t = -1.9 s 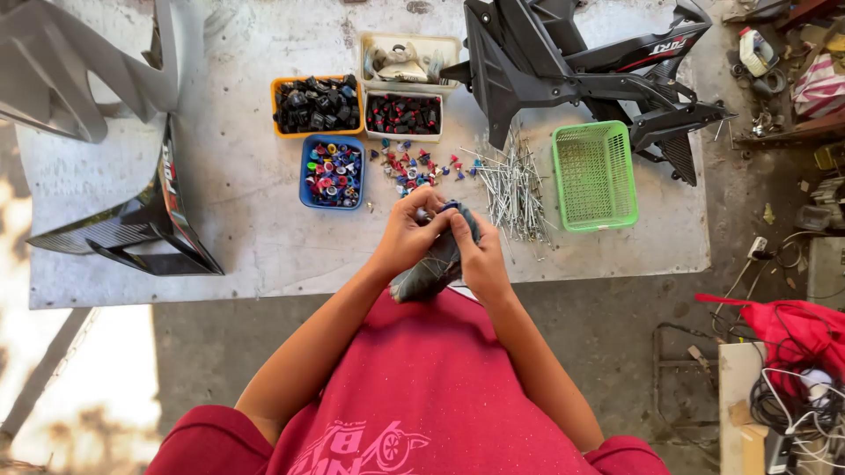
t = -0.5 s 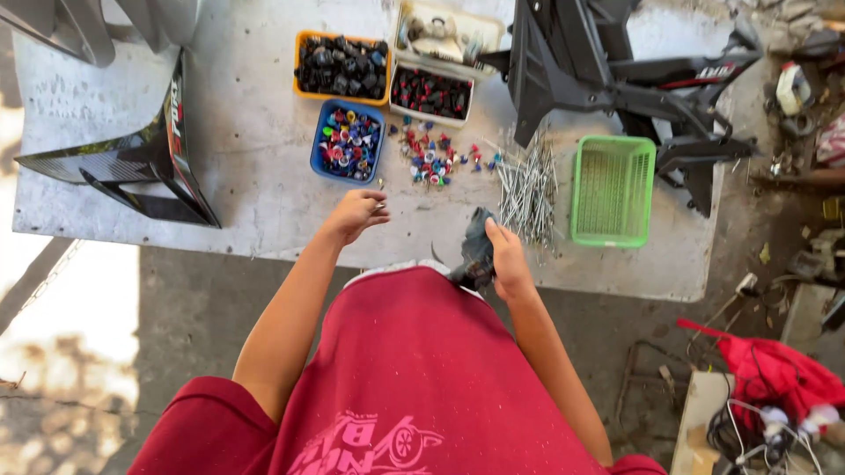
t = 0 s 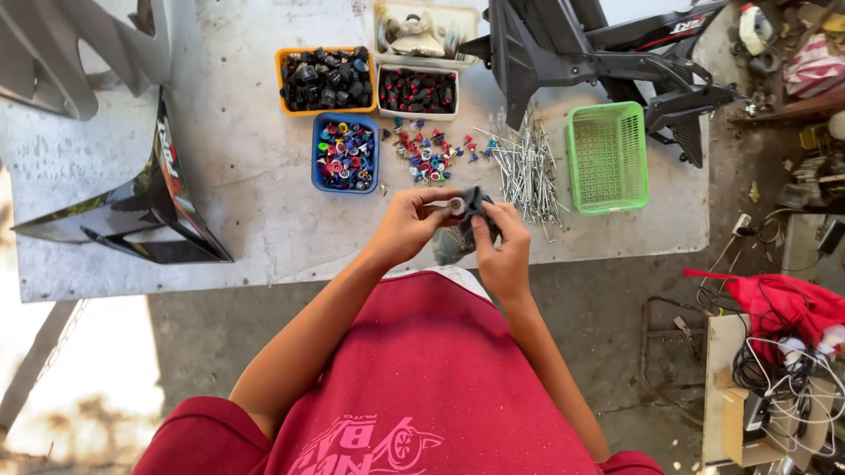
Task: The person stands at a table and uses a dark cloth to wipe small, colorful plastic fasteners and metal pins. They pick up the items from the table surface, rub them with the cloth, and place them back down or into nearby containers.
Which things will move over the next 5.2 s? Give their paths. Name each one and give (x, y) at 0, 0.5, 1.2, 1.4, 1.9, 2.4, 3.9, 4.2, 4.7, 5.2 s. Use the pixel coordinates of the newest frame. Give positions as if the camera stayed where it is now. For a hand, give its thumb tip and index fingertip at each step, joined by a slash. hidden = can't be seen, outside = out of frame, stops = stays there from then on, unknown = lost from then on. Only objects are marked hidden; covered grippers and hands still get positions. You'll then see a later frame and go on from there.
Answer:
dark blue-grey cloth: (459, 231) (509, 217) (560, 219) (550, 211) (507, 258) (456, 249) (454, 243) (478, 220) (529, 222) (499, 189)
silver cap fastener: (456, 206) (483, 207) (543, 199) (542, 190) (523, 201) (405, 194) hidden hidden hidden hidden
left hand: (450, 211)/(462, 191) (486, 209)/(514, 192) (544, 204)/(543, 191) (544, 194)/(536, 188) (525, 205)/(519, 208) (407, 194)/(398, 199) (434, 234)/(438, 235) (467, 218)/(469, 225) (499, 216)/(504, 217) (475, 154)/(492, 169)
right hand: (474, 218)/(472, 206) (505, 224)/(507, 214) (578, 202)/(569, 200) (568, 190)/(555, 189) (519, 210)/(508, 220) (473, 206)/(469, 226) (454, 212)/(456, 209) (475, 225)/(475, 216) (549, 211)/(531, 211) (494, 187)/(500, 168)

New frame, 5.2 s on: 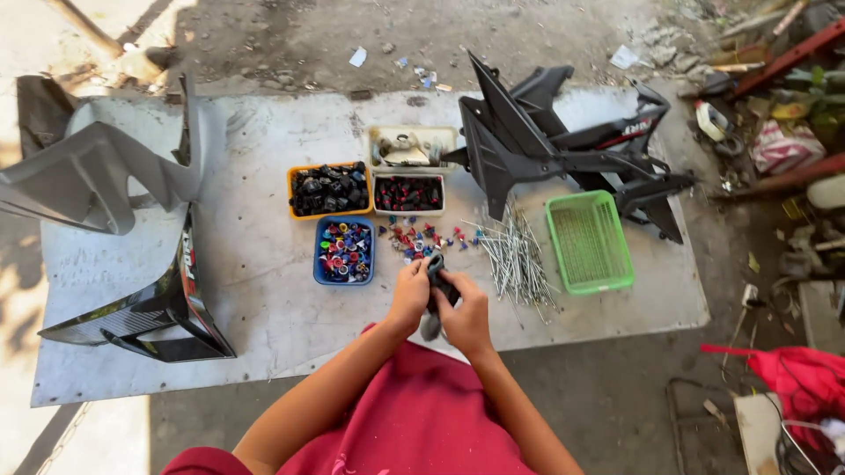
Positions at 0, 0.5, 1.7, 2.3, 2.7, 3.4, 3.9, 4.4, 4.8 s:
dark blue-grey cloth: (436, 293) (445, 281) (420, 308) (376, 274) (471, 292) (517, 281) (471, 273) (465, 284) (430, 322)
left hand: (422, 260)/(438, 272) (416, 224)/(441, 228) (389, 284)/(397, 270) (368, 249)/(385, 242) (458, 266)/(473, 266) (484, 253)/(504, 255) (449, 266)/(459, 256) (451, 277)/(450, 282) (429, 287)/(417, 291)
right hand: (431, 291)/(435, 275) (455, 265)/(452, 266) (407, 302)/(403, 289) (376, 273)/(374, 263) (460, 280)/(466, 270) (505, 276)/(509, 270) (467, 274)/(462, 254) (455, 270)/(452, 274) (446, 273)/(454, 283)

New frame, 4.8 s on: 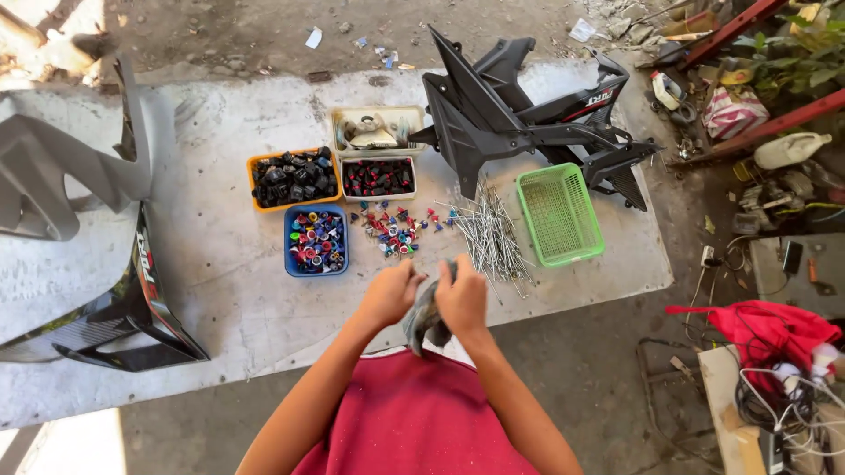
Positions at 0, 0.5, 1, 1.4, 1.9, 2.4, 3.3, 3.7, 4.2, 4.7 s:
dark blue-grey cloth: (428, 314) (456, 308) (466, 267) (477, 260) (405, 269) (355, 301) (391, 261) (386, 232) (370, 236) (363, 234)
silver ring-head fastener: hidden hidden hidden hidden hidden hidden (378, 226) (375, 229) (371, 244) (367, 238)
left hand: (422, 278)/(410, 283) (321, 245)/(323, 252) (446, 259)/(445, 247) (472, 250)/(471, 236) (398, 254)/(392, 251) (332, 261)/(332, 266) (384, 227)/(378, 223) (384, 230)/(371, 219) (375, 242)/(374, 242) (366, 236)/(367, 239)
right hand: (440, 263)/(449, 274) (447, 273)/(455, 279) (469, 260)/(454, 246) (480, 250)/(470, 242) (401, 254)/(400, 246) (362, 272)/(356, 273) (403, 242)/(408, 231) (385, 228)/(383, 227) (374, 232)/(371, 232) (369, 234)/(365, 236)

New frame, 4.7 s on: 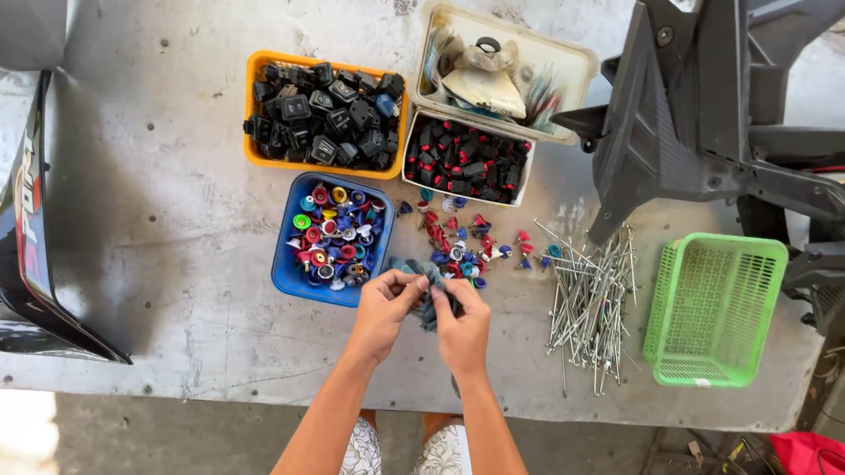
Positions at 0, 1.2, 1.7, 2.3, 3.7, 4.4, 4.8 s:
dark blue-grey cloth: (425, 288) (453, 348) (427, 349) (437, 328) (442, 287) (443, 294) (458, 302)
silver ring-head fastener: (425, 281) (445, 306) (331, 266) hidden hidden hidden hidden
small metallic fastener: hidden hidden hidden hidden hidden (453, 268) (437, 275)
left hand: (426, 280)/(426, 280) (444, 314)/(441, 307) (351, 266)/(334, 258) (426, 242)/(430, 236) (444, 285)/(431, 284) (445, 267)/(442, 272) (441, 276)/(443, 283)
right hand: (436, 291)/(429, 292) (459, 300)/(443, 310) (457, 301)/(446, 310) (491, 284)/(486, 287) (449, 287)/(446, 277) (451, 281)/(447, 284) (442, 303)/(454, 295)

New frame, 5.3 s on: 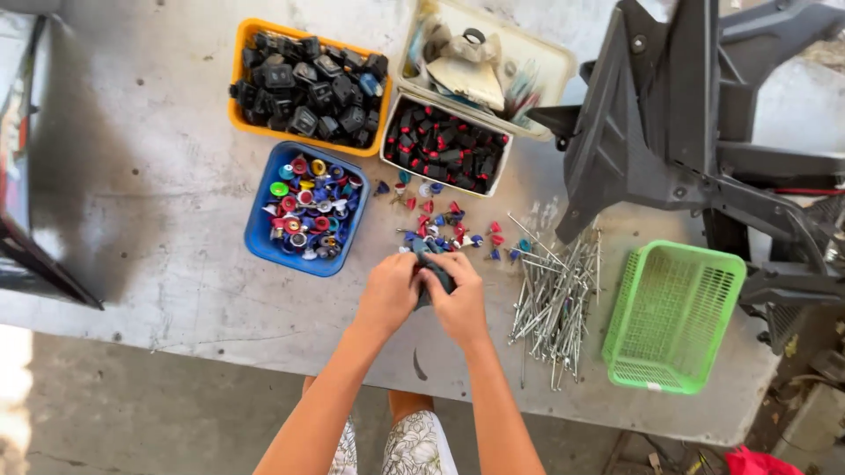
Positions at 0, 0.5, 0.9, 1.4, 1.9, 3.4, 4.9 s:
dark blue-grey cloth: (429, 274) (426, 291) (440, 289) (436, 289) (442, 270) (421, 273) (420, 295)
left hand: (428, 269)/(417, 268) (392, 271)/(392, 265) (407, 233)/(398, 228) (417, 239)/(422, 234) (439, 254)/(442, 247) (412, 231)/(406, 245) (409, 265)/(417, 232)
right hand: (423, 272)/(422, 259) (438, 267)/(436, 273) (455, 272)/(452, 275) (454, 273)/(451, 276) (449, 257)/(446, 252) (417, 264)/(417, 253) (439, 284)/(441, 280)

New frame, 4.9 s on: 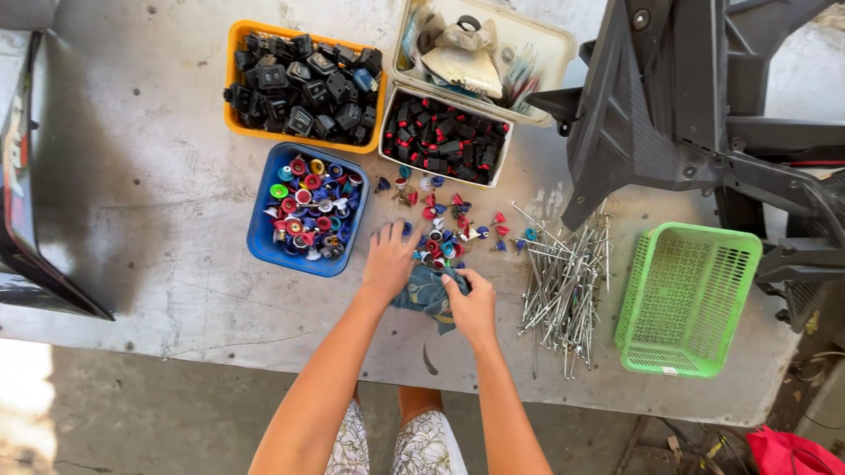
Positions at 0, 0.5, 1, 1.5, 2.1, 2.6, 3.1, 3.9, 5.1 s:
dark blue-grey cloth: (426, 292) (428, 289) (428, 288) (424, 285) (417, 297) (422, 285) (435, 262) (442, 301) (433, 288)
white cap fastener: hidden (412, 241) (420, 246) (435, 258) (434, 265) (442, 257) (438, 267) (423, 282) (430, 242)
blue cap fastener: (407, 228) (407, 237) (407, 248) (407, 260) (405, 264) (412, 269) (409, 270) hidden hidden
left hand: (414, 261)/(420, 228) (424, 246)/(413, 240) (410, 236)/(428, 263) (438, 259)/(433, 271) (431, 260)/(431, 276) (441, 268)/(450, 260) (436, 269)/(433, 286) (420, 290)/(409, 305) (435, 243)/(428, 254)
right hand: (445, 279)/(447, 275) (451, 273)/(451, 268) (438, 264)/(436, 255) (445, 257)/(433, 247) (429, 277)/(439, 300) (443, 273)/(437, 282) (463, 275)/(451, 263) (432, 291)/(430, 287) (437, 271)/(435, 259)

